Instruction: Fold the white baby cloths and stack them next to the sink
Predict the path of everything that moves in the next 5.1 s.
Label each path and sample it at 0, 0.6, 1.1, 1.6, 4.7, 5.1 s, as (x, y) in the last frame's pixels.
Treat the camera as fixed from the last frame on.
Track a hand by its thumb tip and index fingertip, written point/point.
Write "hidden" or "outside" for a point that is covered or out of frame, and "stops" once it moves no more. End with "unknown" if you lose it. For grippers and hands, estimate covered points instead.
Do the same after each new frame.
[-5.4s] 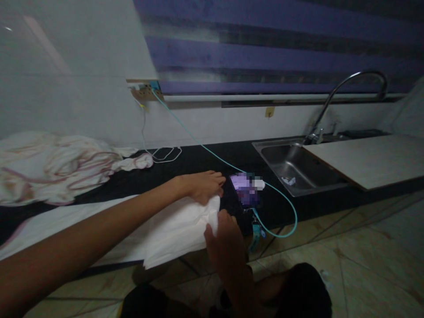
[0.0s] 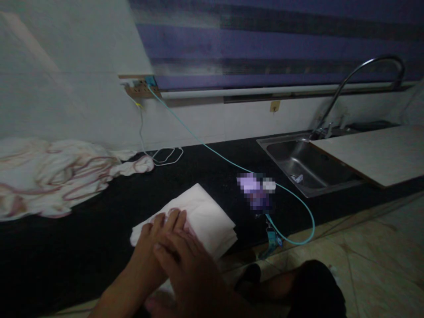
white baby cloth with pink trim: (185, 234) (189, 249) (183, 247) (185, 248) (251, 241) (260, 236)
right hand: (142, 307)/(151, 249) (197, 287)/(179, 271) (188, 268)/(171, 261) (192, 282)/(180, 259) (275, 219)/(272, 207) (279, 204)/(273, 194)

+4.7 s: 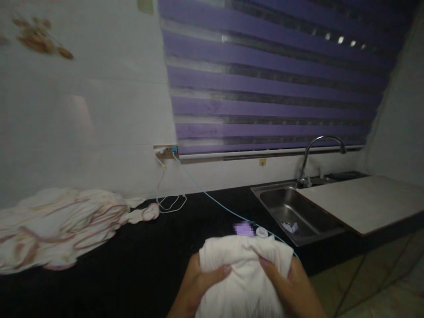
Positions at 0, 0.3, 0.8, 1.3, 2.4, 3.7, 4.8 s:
white baby cloth with pink trim: (244, 278) (250, 273) (242, 195) (237, 194) stops
left hand: (232, 269)/(227, 251) (236, 250)/(238, 235) (236, 187)/(236, 186) (230, 185)/(226, 183) (239, 198)/(235, 187) (211, 211)/(212, 204) (202, 225)/(204, 222)
right hand: (263, 261)/(263, 253) (263, 245)/(262, 239) (247, 184)/(250, 184) (240, 183)/(244, 181) (236, 189)/(238, 192) (211, 206)/(208, 203) (198, 225)/(197, 218)

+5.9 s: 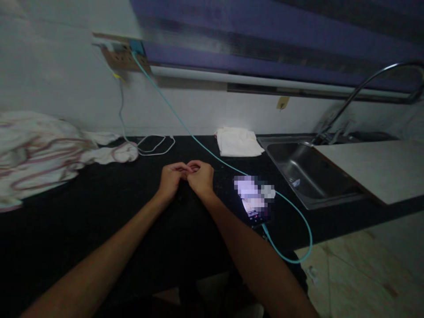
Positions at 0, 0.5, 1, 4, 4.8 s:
left hand: (186, 176)/(191, 172) (184, 177)/(189, 172) (199, 173)/(196, 163) (195, 170)/(193, 167) (189, 172)/(192, 169)
right hand: (187, 174)/(184, 169) (185, 173)/(189, 169) (194, 157)/(190, 169) (191, 158)/(186, 169) (191, 165)/(187, 171)

